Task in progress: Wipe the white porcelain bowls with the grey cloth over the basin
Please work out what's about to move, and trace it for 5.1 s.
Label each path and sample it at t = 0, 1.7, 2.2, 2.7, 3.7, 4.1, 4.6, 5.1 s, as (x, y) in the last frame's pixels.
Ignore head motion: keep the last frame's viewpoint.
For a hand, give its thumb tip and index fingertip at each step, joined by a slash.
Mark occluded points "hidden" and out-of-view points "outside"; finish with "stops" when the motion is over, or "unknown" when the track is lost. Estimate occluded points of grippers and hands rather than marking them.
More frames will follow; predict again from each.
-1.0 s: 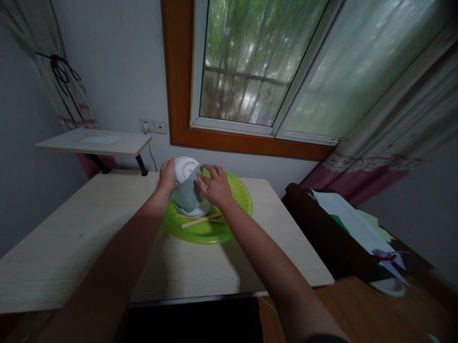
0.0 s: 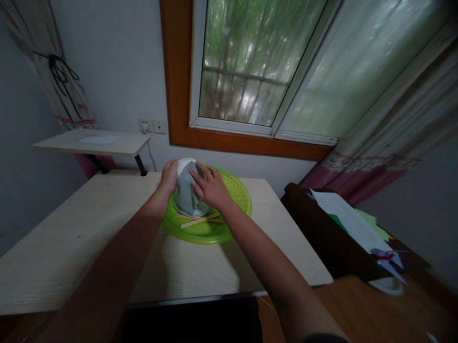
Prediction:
white porcelain bowl with red pattern: (185, 168) (193, 174) (203, 182) (206, 181) (211, 182) (205, 171) (196, 169) (201, 167)
grey cloth: (188, 191) (211, 173) (218, 168) (224, 167) (232, 165) (225, 174) (203, 163) (212, 180)
right hand: (194, 185)/(190, 172) (205, 174)/(207, 166) (217, 167)/(216, 168) (220, 166)/(222, 166) (230, 166)/(233, 162) (227, 170)/(225, 166) (199, 183)/(194, 172) (214, 169)/(214, 161)

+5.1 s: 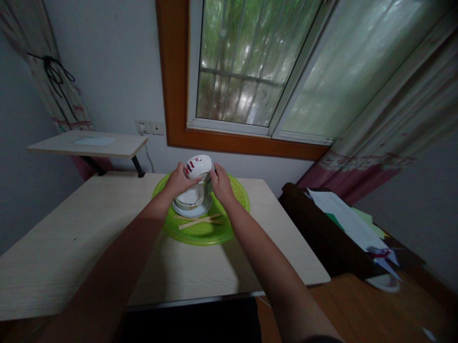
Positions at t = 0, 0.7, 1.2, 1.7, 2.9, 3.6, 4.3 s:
grey cloth: (210, 181) (204, 160) (209, 185) (213, 183) (202, 166) (203, 170) (201, 166)
right hand: (211, 170)/(211, 162) (199, 178)/(196, 164) (206, 173)/(214, 161) (208, 174)/(215, 161) (197, 182)/(190, 172) (204, 176)/(199, 165) (201, 177)/(197, 165)

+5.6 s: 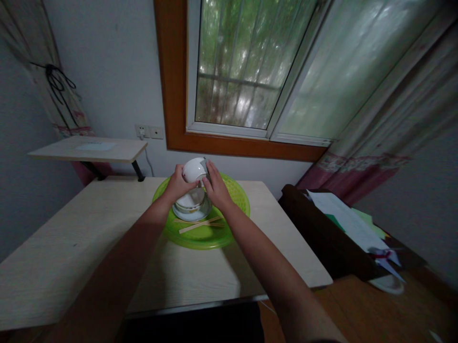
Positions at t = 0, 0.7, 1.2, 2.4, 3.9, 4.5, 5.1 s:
white porcelain bowl with red pattern: (195, 170) (195, 171) (191, 171) (200, 171) (193, 181) (187, 175) (187, 174)
grey cloth: (205, 173) (206, 193) (198, 172) (209, 196) (200, 173) (195, 175) (192, 199)
left hand: (199, 182)/(187, 170) (198, 181)/(186, 170) (196, 182)/(186, 171) (197, 179)/(188, 169) (195, 176)/(187, 168) (180, 164)/(172, 166) (175, 164)/(168, 166)
right hand: (203, 179)/(205, 162) (206, 176)/(207, 162) (198, 183)/(194, 169) (207, 176)/(213, 165) (203, 179)/(197, 169) (194, 188)/(188, 177) (194, 188)/(188, 181)

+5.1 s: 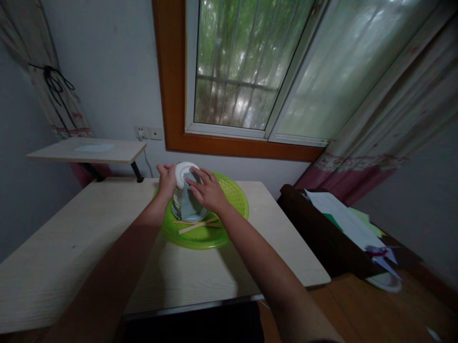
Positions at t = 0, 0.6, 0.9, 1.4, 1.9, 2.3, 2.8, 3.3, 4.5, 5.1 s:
white porcelain bowl with red pattern: (185, 174) (184, 173) (183, 173) (185, 173) (192, 178) (195, 176) (197, 176) (193, 177) (192, 171) (196, 168)
grey cloth: (191, 199) (187, 199) (188, 198) (188, 200) (203, 197) (209, 178) (206, 174) (201, 175) (199, 170) (200, 199)
left hand: (174, 164)/(167, 167) (171, 164)/(165, 167) (172, 164)/(166, 167) (172, 164)/(166, 166) (181, 166)/(175, 166) (187, 169)/(185, 166) (200, 185)/(191, 168) (198, 188)/(191, 173) (197, 183)/(186, 171) (195, 179)/(183, 168)
right hand: (192, 189)/(186, 181) (191, 192)/(184, 180) (195, 184)/(192, 171) (194, 185)/(198, 169) (197, 182)/(203, 168) (203, 179)/(208, 163) (202, 182)/(206, 164) (197, 183)/(195, 168) (198, 182)/(195, 165) (201, 179)/(209, 165)

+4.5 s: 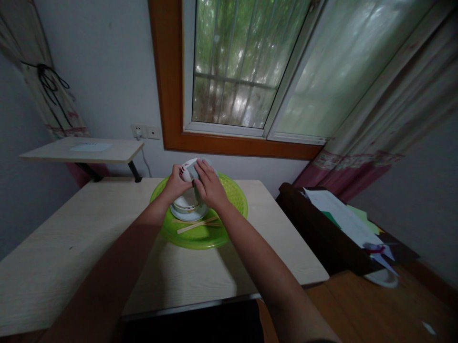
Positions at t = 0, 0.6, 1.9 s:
grey cloth: (198, 170) (199, 198) (201, 200)
left hand: (196, 182)/(184, 170) (193, 178)/(181, 167) (182, 166)/(184, 162)
right hand: (196, 182)/(193, 164) (200, 179)/(208, 164) (199, 187)/(195, 187)

